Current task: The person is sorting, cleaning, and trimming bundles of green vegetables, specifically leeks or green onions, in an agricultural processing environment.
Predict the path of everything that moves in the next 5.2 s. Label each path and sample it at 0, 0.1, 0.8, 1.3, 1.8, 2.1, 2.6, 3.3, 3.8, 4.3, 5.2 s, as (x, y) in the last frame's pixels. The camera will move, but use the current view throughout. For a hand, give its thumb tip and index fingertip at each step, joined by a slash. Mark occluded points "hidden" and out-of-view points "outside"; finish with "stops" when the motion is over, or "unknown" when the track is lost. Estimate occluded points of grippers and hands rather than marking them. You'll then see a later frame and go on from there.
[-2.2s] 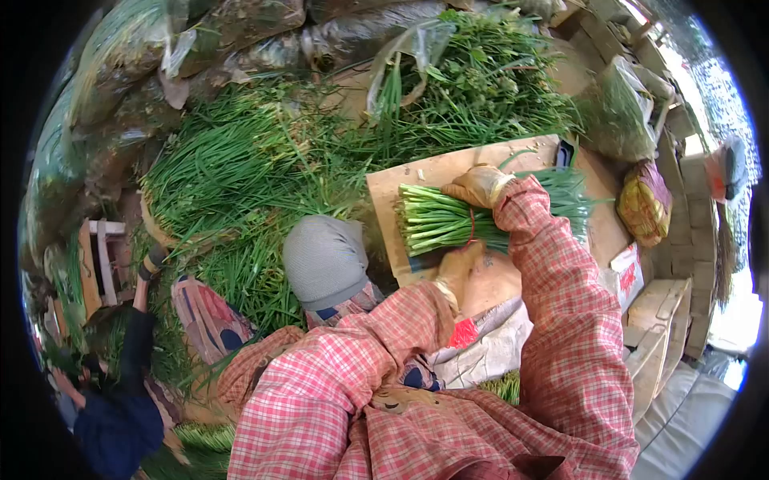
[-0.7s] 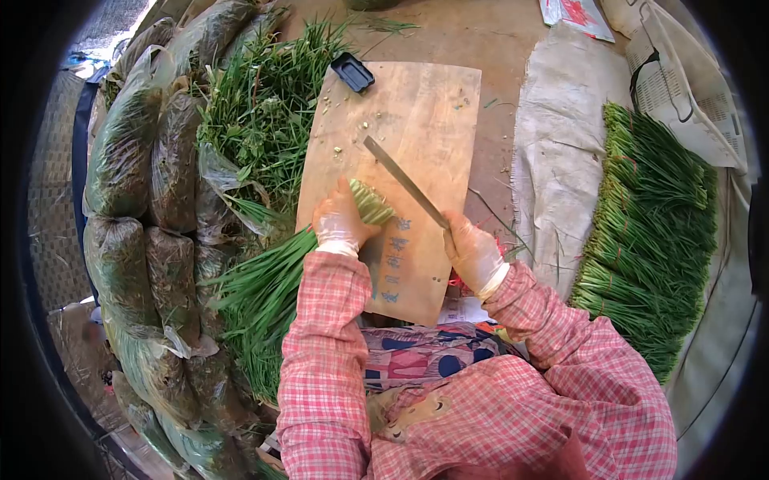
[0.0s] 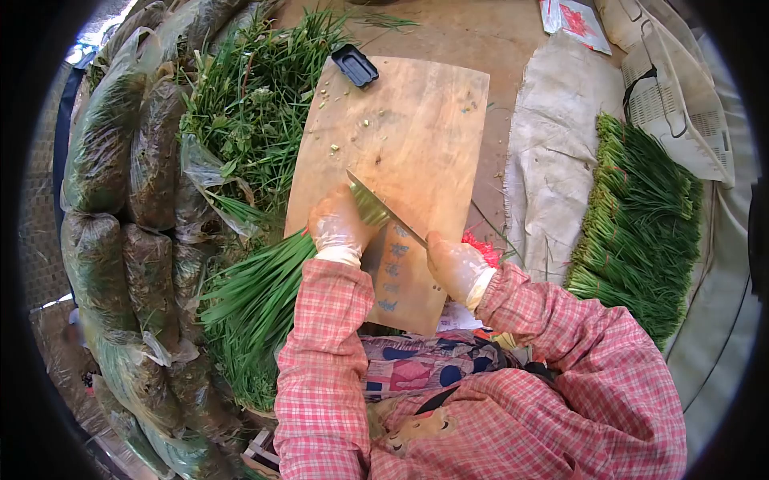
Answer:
green chive bundle tied with red string: (292, 262) (291, 259) (290, 258) (285, 264) (260, 307) (248, 312) (636, 217) hidden hidden hidden hidden
cleaver with black handle: (389, 211) (384, 207) (359, 186) (358, 176) (457, 78) (472, 92) stops
red tying string: hidden hidden hidden hidden hidden hidden hidden hidden (504, 249) (362, 380) hidden
left hand: (375, 228)/(348, 199) (376, 218)/(348, 202) (363, 225)/(340, 201) (368, 227)/(342, 202) (305, 287)/(258, 255) (189, 320)/(152, 312) unknown
right hand: (433, 251)/(437, 247) (426, 249)/(430, 245) (397, 223)/(397, 216) (383, 205)/(388, 200) (446, 136)/(446, 119) (279, 222)/(297, 174) (588, 330)/(619, 241) (572, 207)/(570, 205) (505, 244)/(507, 248) (421, 300)/(412, 292) (414, 87)/(400, 84)

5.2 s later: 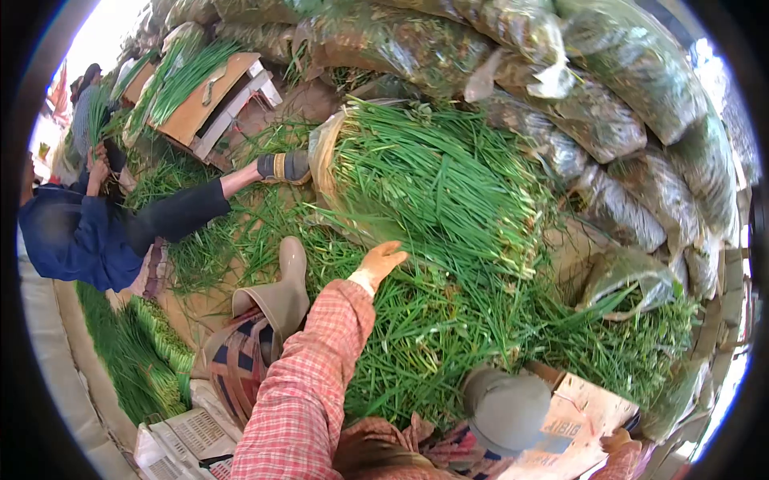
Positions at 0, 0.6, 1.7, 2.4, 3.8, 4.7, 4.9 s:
loose bunch of green chives: hidden (386, 150) (431, 150) (434, 161) (446, 338) (330, 432) outside
left hand: (405, 253)/(399, 243) (379, 174)/(388, 175) (423, 130)/(421, 123) (420, 134)/(414, 129) (420, 421)/(433, 395) outside/(373, 427) outside
right hand: (599, 439)/(604, 430) (415, 146)/(419, 117) (416, 163)/(426, 143) (511, 183)/(514, 175) (497, 359)/(503, 321) (377, 452)/(362, 417) (436, 449)/(461, 391)

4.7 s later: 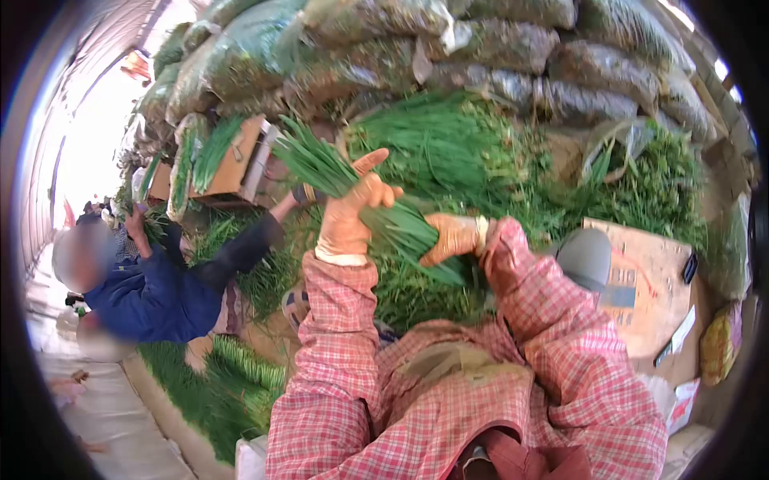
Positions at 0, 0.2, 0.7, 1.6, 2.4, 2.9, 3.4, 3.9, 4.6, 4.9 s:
loose bunch of green chives: (373, 206) (371, 228) (366, 241) (347, 323) (304, 299) (349, 321) (325, 305) (335, 306) (337, 312) (340, 316)
left hand: (370, 185)/(378, 155) (382, 206)/(392, 218) (389, 220)/(392, 217) (253, 310)/(274, 332) (194, 269)/(215, 306) (222, 319)/(234, 334) (266, 353)/(256, 352) (273, 350)/(259, 349) (243, 349)/(255, 351) (252, 346)/(250, 342)
right hand: (424, 267)/(406, 244) (463, 245)/(455, 193) (423, 233)/(412, 206) (425, 322)/(426, 307) (329, 284)/(315, 267) (440, 316)/(434, 322) (466, 236)/(463, 212) (487, 240)/(492, 231) (500, 231)/(505, 222) (404, 265)/(406, 268)

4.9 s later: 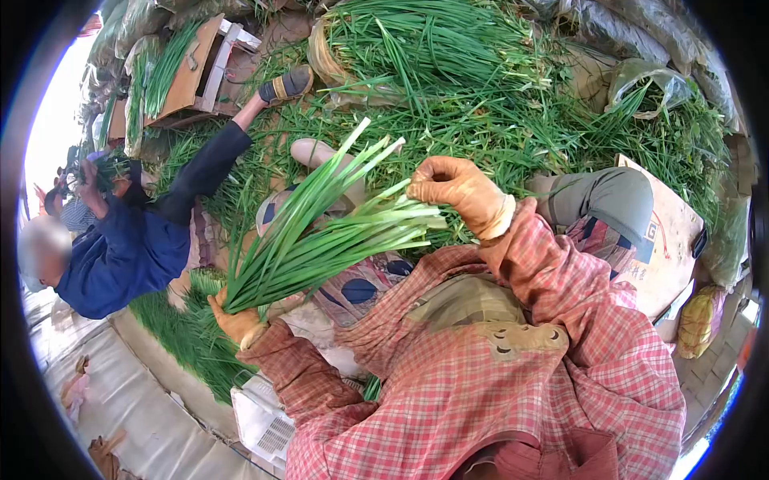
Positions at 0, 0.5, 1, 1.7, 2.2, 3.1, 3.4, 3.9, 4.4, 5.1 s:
loose bunch of green chives: (322, 238) (320, 235) (329, 235) (315, 216) (316, 209) (309, 218) (317, 220) (320, 221) (318, 226) (323, 216)
left hand: (223, 294)/(220, 288) (237, 284)/(223, 279) (234, 280)/(223, 275) (271, 290)/(256, 284) (276, 293)/(256, 297) (278, 298)/(262, 298) (276, 295)/(261, 297) (246, 308)/(257, 293) (238, 311)/(248, 294) (245, 302)/(253, 290)
right hand: (418, 186)/(418, 188) (401, 156)/(385, 150) (526, 136)/(524, 112) (479, 138)/(477, 106) (433, 141)/(447, 138) (426, 256)/(423, 242) (495, 166)/(488, 146) (395, 187)/(410, 176) (386, 207)/(388, 201) (442, 171)/(441, 153)

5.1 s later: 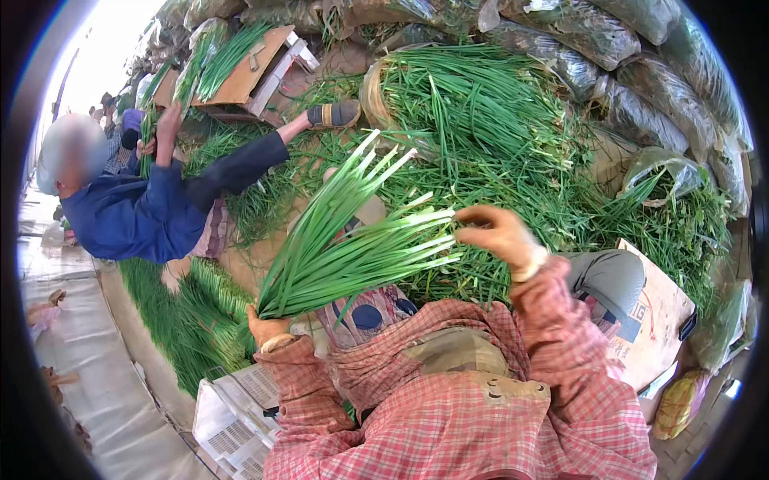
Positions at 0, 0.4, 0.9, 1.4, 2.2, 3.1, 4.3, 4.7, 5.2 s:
loose bunch of green chives: (342, 246) (342, 247) (339, 256) (346, 257) (329, 274) (339, 284) (346, 279) (248, 331) (509, 264)
left hand: (249, 303)/(259, 294) (272, 301)/(258, 297) (237, 305)/(252, 293) (234, 297)/(247, 295) (214, 303)/(230, 308) (215, 310)/(233, 317) (247, 325)/(254, 320) (119, 340)/(172, 361) (525, 394)/(531, 387)
right hand: (466, 230)/(467, 214) (547, 218)/(544, 217) (424, 238)/(423, 228) (444, 227)/(440, 208) (483, 237)/(490, 243) (496, 280)/(509, 272) (585, 216)/(591, 207) (398, 318)/(339, 340) (522, 223)/(474, 218)

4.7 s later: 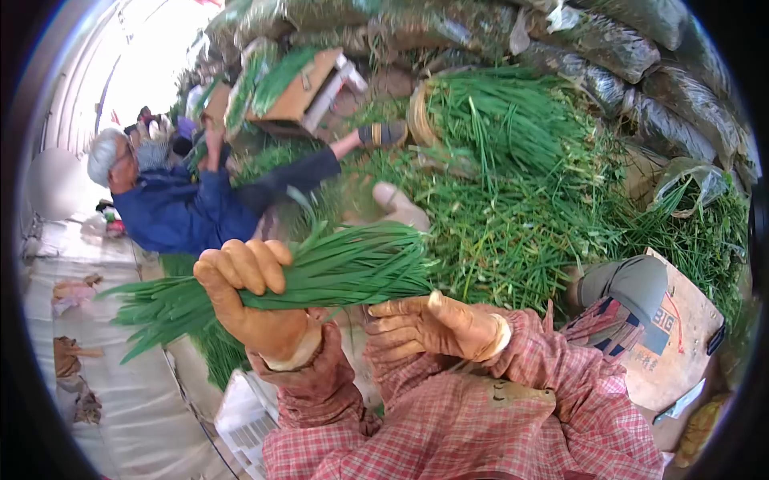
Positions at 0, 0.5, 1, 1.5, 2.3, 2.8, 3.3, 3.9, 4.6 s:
loose bunch of green chives: (306, 274) (528, 256) (583, 251) (520, 266) (509, 259) (517, 269) (355, 177) (389, 133) hidden
left hand: (196, 266)/(237, 292) (543, 386)/(549, 378) (439, 220)/(458, 197) (513, 210)/(524, 186) (500, 205)/(517, 191) (467, 190)/(483, 188) (293, 147)/(295, 146) (245, 141)/(251, 136) unknown
right hand: (428, 292)/(377, 314) (538, 218)/(498, 216) (572, 277)/(565, 241) (513, 320)/(538, 263) (461, 103)/(447, 105) (478, 169)/(462, 158) (641, 233)/(638, 209) (635, 294)/(655, 254) unknown

